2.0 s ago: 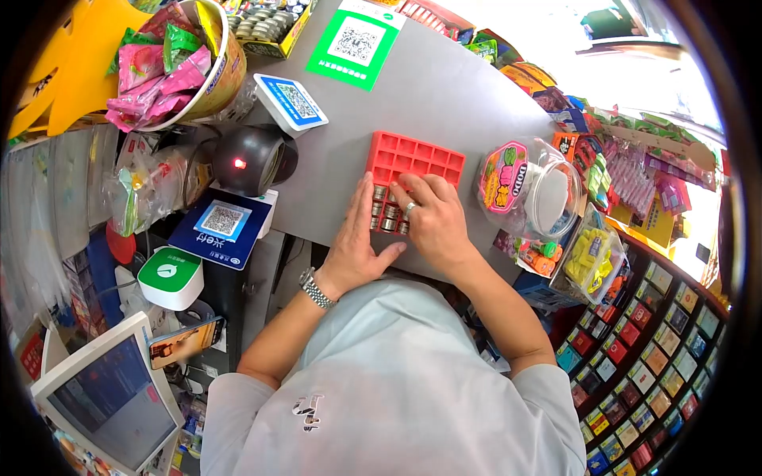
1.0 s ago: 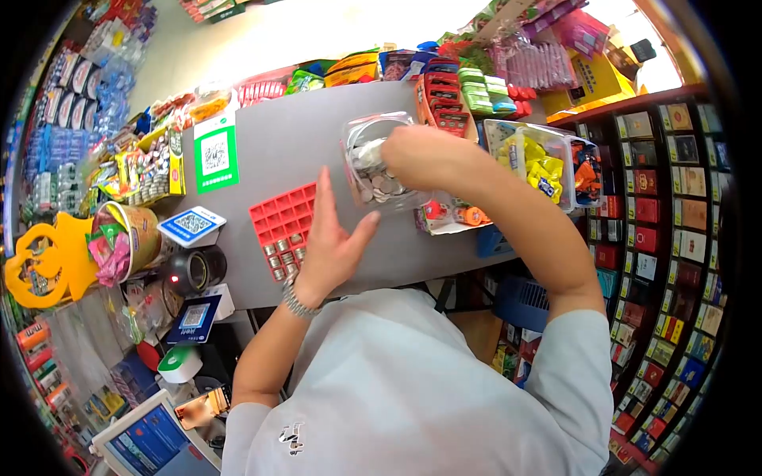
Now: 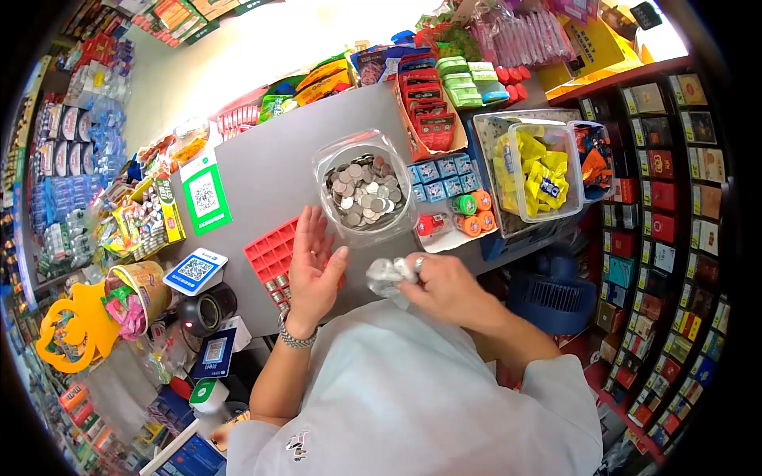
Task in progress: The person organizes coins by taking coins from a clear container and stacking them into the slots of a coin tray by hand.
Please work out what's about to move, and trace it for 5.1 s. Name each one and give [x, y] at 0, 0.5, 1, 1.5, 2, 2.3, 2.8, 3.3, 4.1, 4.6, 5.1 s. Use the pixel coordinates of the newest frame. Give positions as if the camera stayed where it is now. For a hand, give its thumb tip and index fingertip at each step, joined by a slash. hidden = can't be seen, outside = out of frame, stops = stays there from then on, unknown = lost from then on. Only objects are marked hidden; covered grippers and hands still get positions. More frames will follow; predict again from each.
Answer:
handful of loose silver coins: hidden hidden hidden hidden hidden [360, 172] [339, 263] [323, 294] [301, 321] [278, 325] [273, 330]
left hand: [345, 250]/[307, 205] [321, 254]/[298, 218] [353, 251]/[319, 211] [375, 245]/[319, 202] [371, 243]/[312, 199] [346, 256]/[307, 220] [332, 254]/[374, 236] [303, 271]/[315, 278] [275, 298]/[281, 300] [251, 306]/[256, 308] [249, 313]/[255, 314]
right hand: [402, 284]/[408, 277] [388, 272]/[388, 268] [408, 225]/[407, 210] [363, 216]/[351, 194] [381, 196]/[380, 184] [353, 189]/[351, 167] [331, 298]/[323, 290] [318, 317]/[315, 321] [287, 336]/[275, 340] [298, 333]/[294, 321] [292, 341]/[272, 327]

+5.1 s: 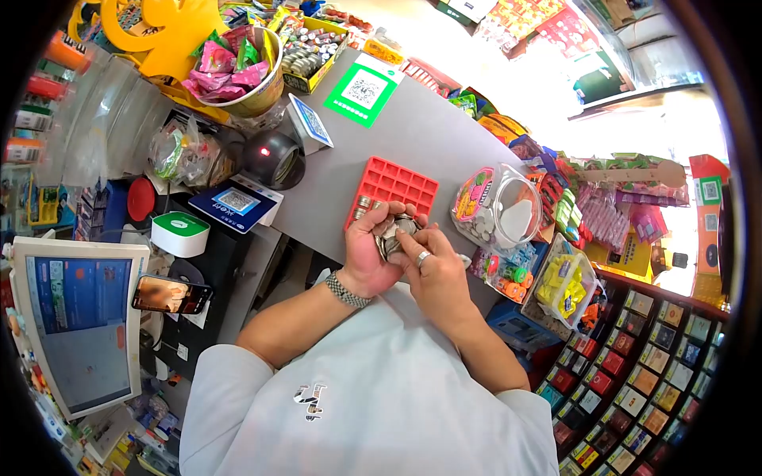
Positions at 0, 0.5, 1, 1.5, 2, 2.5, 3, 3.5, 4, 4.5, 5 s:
handful of loose silver coins: [393, 236] [396, 238] [370, 247] [346, 245] [331, 238] [332, 242] [354, 250] [344, 244] [337, 240] [340, 239] [345, 241]
left hand: [382, 204]/[397, 210] [380, 202]/[393, 207] [360, 217]/[374, 226] [329, 216]/[339, 221] [311, 210]/[319, 213] [312, 215]/[320, 216] [338, 222]/[352, 223] [327, 218]/[335, 220] [322, 214]/[328, 216] [324, 215]/[330, 217] [329, 215]/[338, 217]
right hand: [398, 259]/[398, 233] [397, 275]/[402, 259] [376, 287]/[363, 267] [360, 287]/[343, 273] [396, 220]/[390, 209] [401, 232]/[393, 213] [369, 253]/[375, 240] [401, 223]/[403, 214] [398, 225]/[395, 216] [413, 243]/[400, 218] [404, 234]/[403, 219]

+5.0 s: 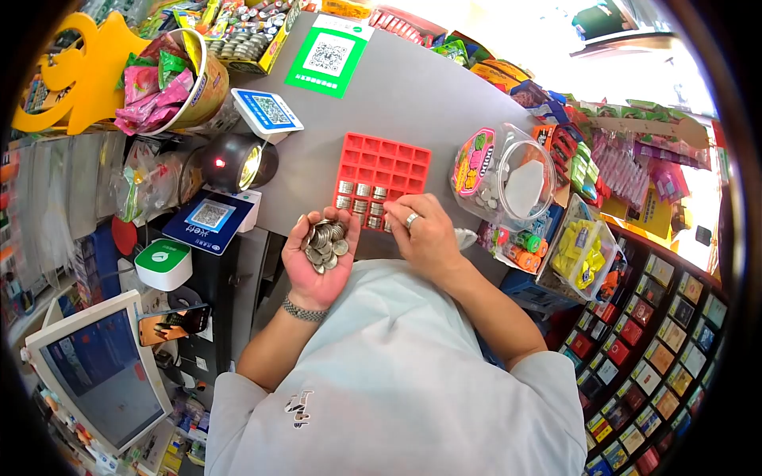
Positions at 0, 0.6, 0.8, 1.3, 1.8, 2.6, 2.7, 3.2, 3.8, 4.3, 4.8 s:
handful of loose silver coins: [325, 245] [342, 250] [341, 251] [327, 247] [330, 241] [344, 243] [337, 243] [323, 244] [329, 245] [358, 255] [352, 254]
small stack of silver coins: hidden hidden hidden hidden hidden [371, 230] [391, 212] [395, 197] stops
left hand: [303, 218]/[312, 221] [323, 222]/[334, 226] [320, 222]/[329, 227] [309, 219]/[316, 223] [308, 214]/[319, 215] [324, 213]/[335, 217] [321, 212]/[330, 216] [305, 217]/[310, 222] [314, 215]/[321, 221] [347, 224]/[363, 221] [339, 219]/[360, 218]
right hand: [393, 222]/[390, 206] [363, 255]/[361, 239] [373, 243]/[369, 229] [389, 191]/[384, 184] [402, 207]/[397, 200] [370, 238]/[377, 225] [396, 221]/[403, 210] [404, 206]/[405, 196] [397, 225]/[404, 219] [382, 249]/[385, 233] [375, 260]/[372, 245]

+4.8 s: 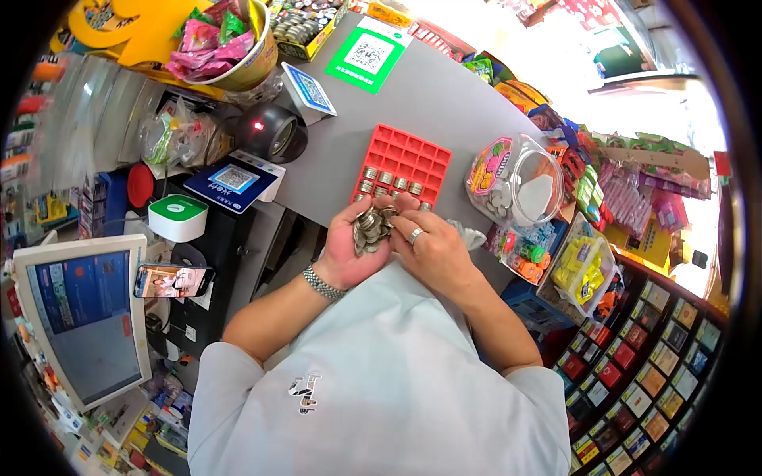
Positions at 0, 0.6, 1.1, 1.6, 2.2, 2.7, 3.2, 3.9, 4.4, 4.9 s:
handful of loose silver coins: [371, 230] [377, 234] [380, 238] [372, 227] [385, 240] [387, 238] [383, 236] [382, 232] stops
small stack of silver coins: hidden hidden [406, 227] [429, 195] stops
left hand: [364, 196]/[385, 195] [372, 202]/[401, 196] [384, 209]/[416, 208] [370, 197]/[384, 203] [392, 205]/[406, 222] [393, 206]/[414, 223] [388, 205]/[410, 220] [385, 199]/[408, 214] [380, 196]/[403, 209] [379, 197]/[401, 209]
right hand: [393, 239]/[392, 223] [409, 228]/[403, 201] [410, 236]/[413, 215] [434, 202]/[431, 189] [407, 245]/[394, 225] [434, 203]/[436, 190] [437, 215]/[428, 186] [443, 198]/[440, 187] [438, 207]/[439, 200] [437, 214]/[434, 200]

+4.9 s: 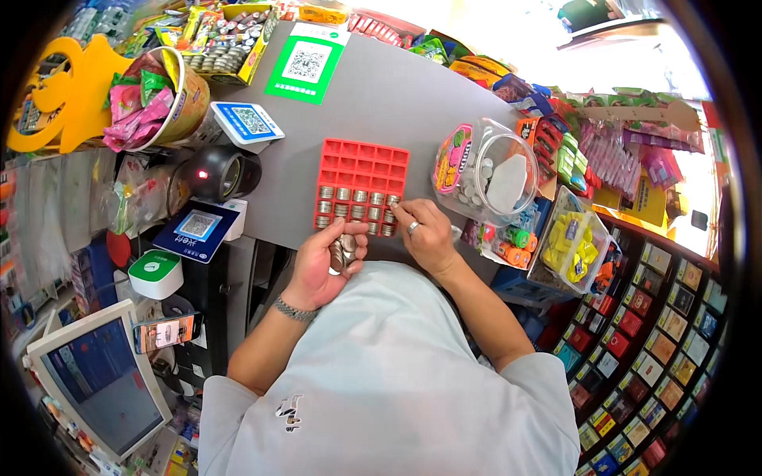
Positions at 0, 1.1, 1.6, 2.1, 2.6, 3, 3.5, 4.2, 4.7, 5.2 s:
handful of loose silver coins: [342, 252] [332, 252] [334, 259] [338, 259] [329, 259] [324, 262] [321, 253] [321, 246] [320, 248] [329, 256]
small stack of silver coins: hidden hidden hidden hidden [351, 215] [321, 179] stops
left hand: [337, 219]/[361, 227] [320, 217]/[346, 219] [325, 225]/[350, 226] [335, 233]/[356, 227] [328, 228]/[350, 223] [318, 233]/[343, 227] [314, 225]/[337, 215] [308, 219]/[329, 209] [311, 218]/[336, 209] [318, 219]/[351, 214]
right hand: [403, 221]/[396, 209] [357, 248]/[352, 232] [358, 257]/[351, 235] [360, 254]/[346, 237] [360, 221]/[356, 208] [326, 182]/[319, 171] [336, 248]/[326, 234] [339, 231]/[334, 218] [341, 236]/[324, 223] [353, 256]/[331, 238]

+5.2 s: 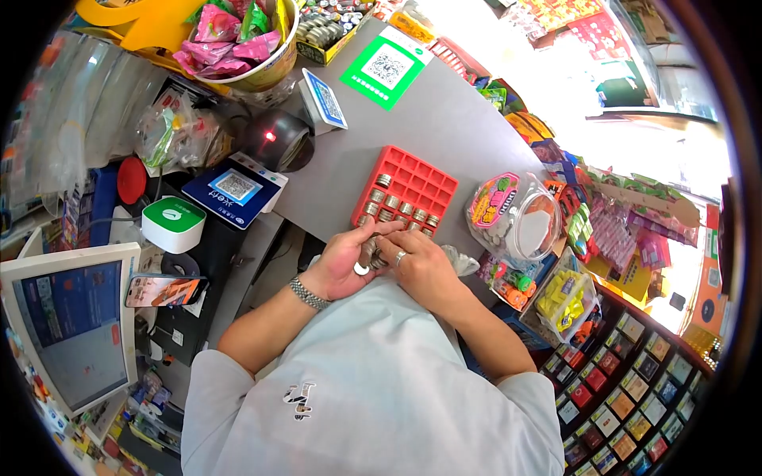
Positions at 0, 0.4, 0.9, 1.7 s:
small stack of silver coins: hidden [384, 258] [399, 186] [398, 187]
right hand: [393, 262]/[379, 240] [386, 265]/[386, 251] [402, 196]/[405, 186] [408, 206]/[402, 188]

